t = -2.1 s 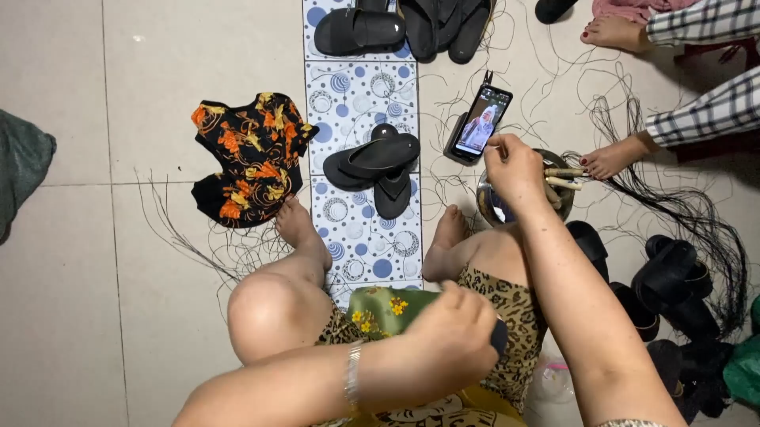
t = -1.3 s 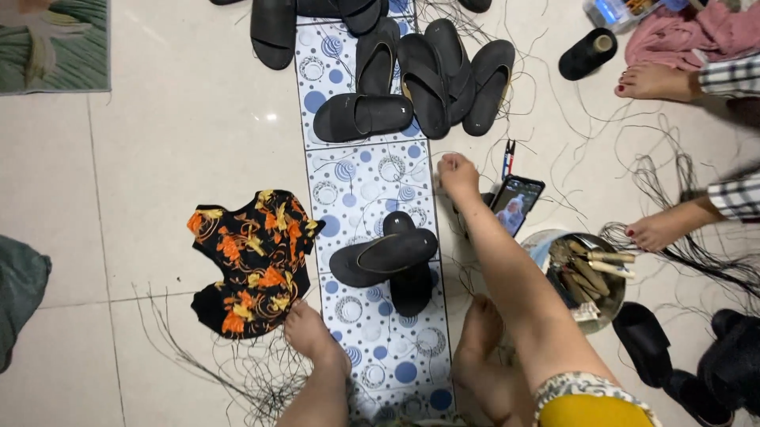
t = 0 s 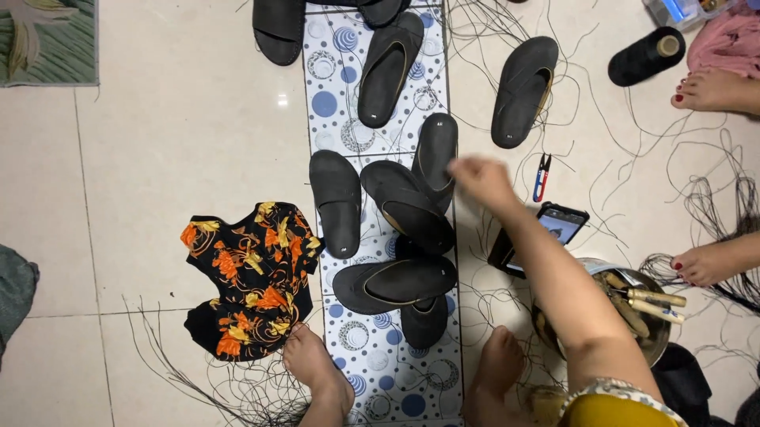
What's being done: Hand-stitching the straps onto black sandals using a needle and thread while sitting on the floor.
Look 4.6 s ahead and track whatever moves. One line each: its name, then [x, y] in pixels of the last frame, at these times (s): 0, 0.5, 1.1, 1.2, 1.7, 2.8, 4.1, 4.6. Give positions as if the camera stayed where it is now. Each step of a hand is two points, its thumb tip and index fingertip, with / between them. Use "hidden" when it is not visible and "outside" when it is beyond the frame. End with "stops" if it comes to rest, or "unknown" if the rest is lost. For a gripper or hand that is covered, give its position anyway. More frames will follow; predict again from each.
black flip-flop with tan edge: [524, 91] [499, 87] [425, 65] [426, 66] [390, 116] outside outside outside
black flip-flop with tan edge: [389, 69] [389, 69] [375, 68] [377, 72] [356, 158] [348, 190] stops
left hand: [297, 328]/[312, 338] [296, 339]/[307, 354] [302, 337]/[308, 349] [304, 338]/[311, 350] [310, 339]/[310, 340] outside outside outside
right hand: [453, 167]/[457, 169] [482, 98]/[482, 97] [405, 90]/[410, 90] [408, 95]/[412, 94] [394, 157]/[390, 144] outside outside outside

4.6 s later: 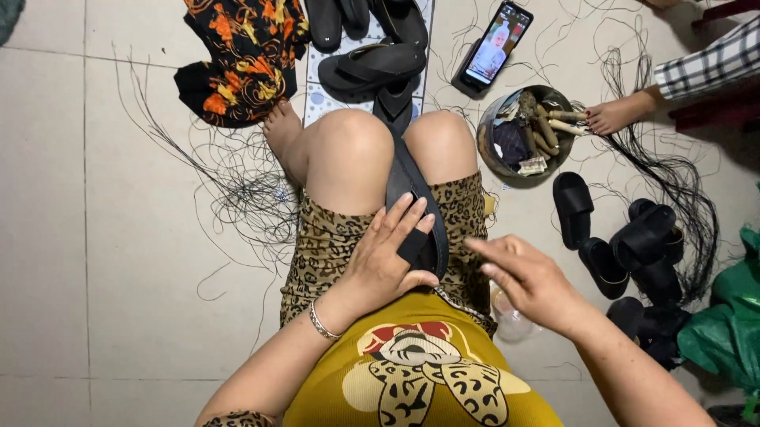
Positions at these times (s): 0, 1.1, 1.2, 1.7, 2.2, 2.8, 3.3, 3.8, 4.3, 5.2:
black flip-flop with tan edge: [416, 211] [418, 211] [418, 212] [415, 212] [415, 209] [401, 227] stops
wooden-handled stitching awl: hidden [472, 270] [474, 263] [477, 262] [456, 261] [477, 286] stops
black stitching thread: hidden hidden hidden hidden hidden hidden hidden [212, 245] [268, 269] [388, 336]
left hand: [440, 282]/[432, 215] [445, 284]/[438, 216] [446, 285]/[438, 217] [446, 282]/[437, 215] [442, 284]/[435, 213] [238, 195]/[236, 185] [310, 247]/[312, 258] [202, 242]/[206, 247] [294, 259]/[308, 239] [324, 407]/[328, 397]
right hand: [488, 269]/[471, 243] [483, 281]/[457, 264] [488, 277]/[462, 259] [485, 278]/[457, 261] [473, 281]/[455, 257] [484, 241]/[474, 245] [497, 228]/[492, 245] [494, 224]/[486, 240] [553, 260]/[539, 255] [398, 321]/[391, 318]

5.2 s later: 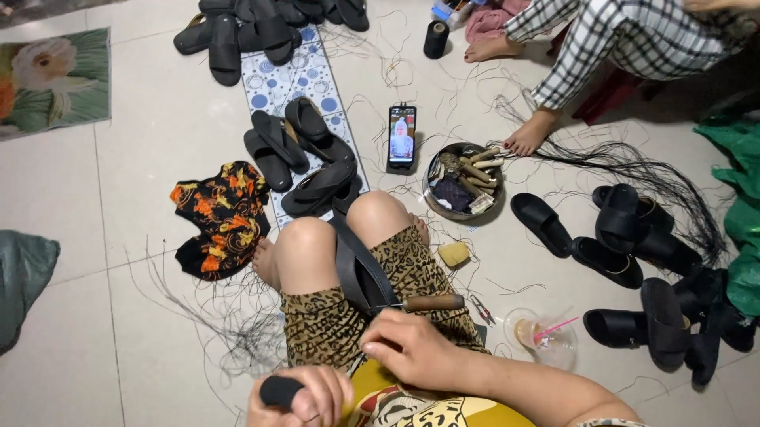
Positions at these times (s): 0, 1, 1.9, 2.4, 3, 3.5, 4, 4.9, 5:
wooden-handled stitching awl: [425, 304] [462, 304] [483, 314] [501, 322] [479, 324] [452, 343] [443, 337] [428, 348] [437, 341]
black stitching thread: [356, 356] [385, 317] [449, 340] [297, 399] outside [402, 342] [336, 355] [385, 354] [380, 365]
left hand: [298, 415]/[309, 414] [370, 330]/[366, 296] [421, 330]/[417, 322] unknown
right hand: [371, 347]/[367, 348] [477, 316]/[449, 299] [645, 389]/[646, 376] [505, 337]/[472, 316] [460, 330]/[452, 338] [447, 345]/[434, 340] [431, 342]/[419, 335] [418, 336]/[399, 329] [392, 362]/[375, 367]

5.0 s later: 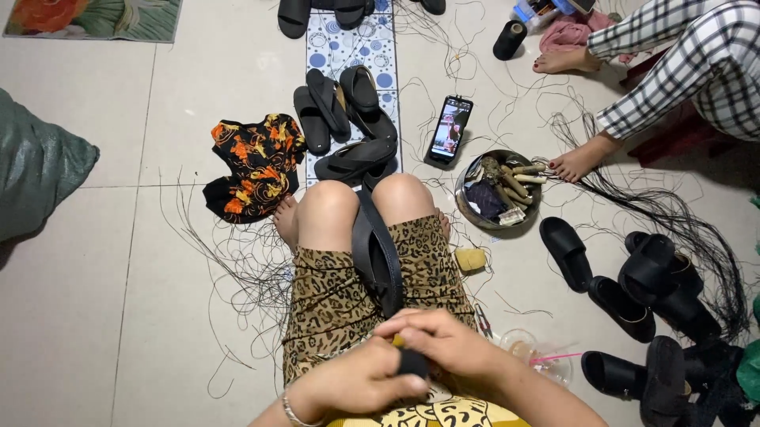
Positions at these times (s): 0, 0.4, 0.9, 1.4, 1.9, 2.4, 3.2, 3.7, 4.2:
wooden-handled stitching awl: [454, 319] [494, 303] [507, 298] [586, 284] [441, 288] [444, 296] [448, 299] [460, 310] [698, 289]
black stitching thread: [392, 332] [433, 305] [434, 298] [437, 283] [393, 289] [389, 286] [407, 304] [422, 318] [490, 285]
left hand: [410, 386]/[399, 394] [381, 362]/[375, 375] [368, 354]/[366, 361] [279, 305]/[284, 311] [394, 295]/[407, 303] [381, 291]/[396, 297] [404, 314]/[412, 310] [418, 330]/[421, 334] [326, 297]/[328, 310]
right hand: [404, 332]/[385, 334] [482, 264]/[469, 270] [519, 244]/[511, 245] [612, 238]/[592, 245] [410, 294]/[404, 266] [416, 287]/[407, 270] [421, 284]/[414, 251] [457, 283]/[448, 288] [676, 324]/[665, 290]

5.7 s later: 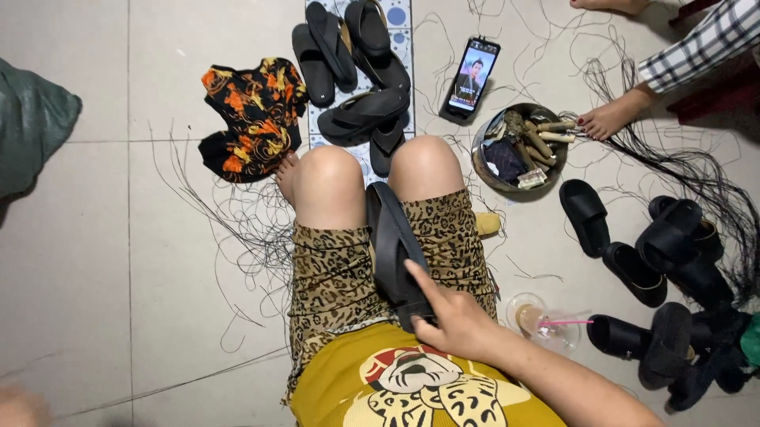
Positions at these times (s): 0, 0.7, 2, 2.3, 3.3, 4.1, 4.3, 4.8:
wooden-handled stitching awl: hidden [463, 303] [451, 301] [484, 303] [494, 306] [455, 324] [464, 317] [495, 293]
black stitching thread: hidden [243, 288] [404, 287] [423, 281] [427, 285] [412, 304] [461, 268] [412, 277]
right hand: [418, 317]/[409, 260] [462, 310]/[440, 295] [445, 302]/[440, 290] [485, 312]/[462, 294] [478, 292]/[478, 290] [442, 313]/[437, 305] [554, 259]/[556, 250] [479, 299]/[470, 278]

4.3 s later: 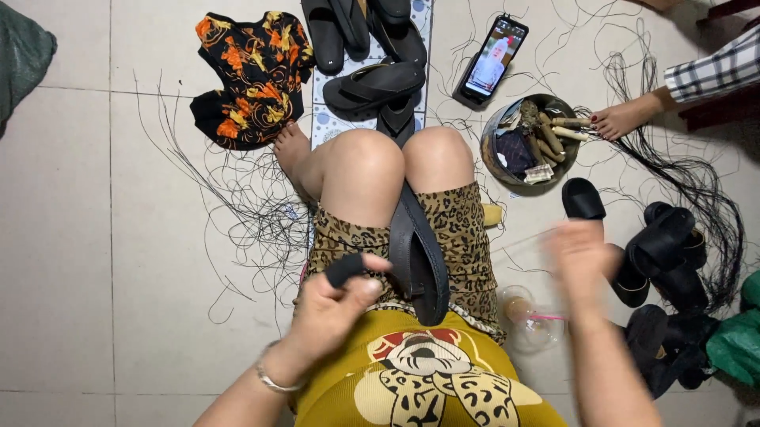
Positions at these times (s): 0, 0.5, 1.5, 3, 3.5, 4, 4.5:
wooden-handled stitching awl: [469, 299] [500, 274] [498, 278] [492, 299] [474, 310] [472, 302] [471, 294]
black stitching thread: [481, 259] [426, 262] [300, 288] [445, 289] [438, 291] [536, 269] [372, 249]
left hand: [376, 291]/[386, 269] [328, 260]/[353, 268] [205, 258]/[192, 261] [418, 295]/[426, 283] [405, 274]/[412, 271] [362, 300]/[365, 299] [262, 228]/[277, 230]
right hand: [558, 238]/[562, 229] [484, 278]/[476, 256] [496, 292]/[471, 264] [512, 317]/[475, 283] [479, 317]/[484, 332] [673, 225]/[671, 225] [464, 310]/[453, 303]

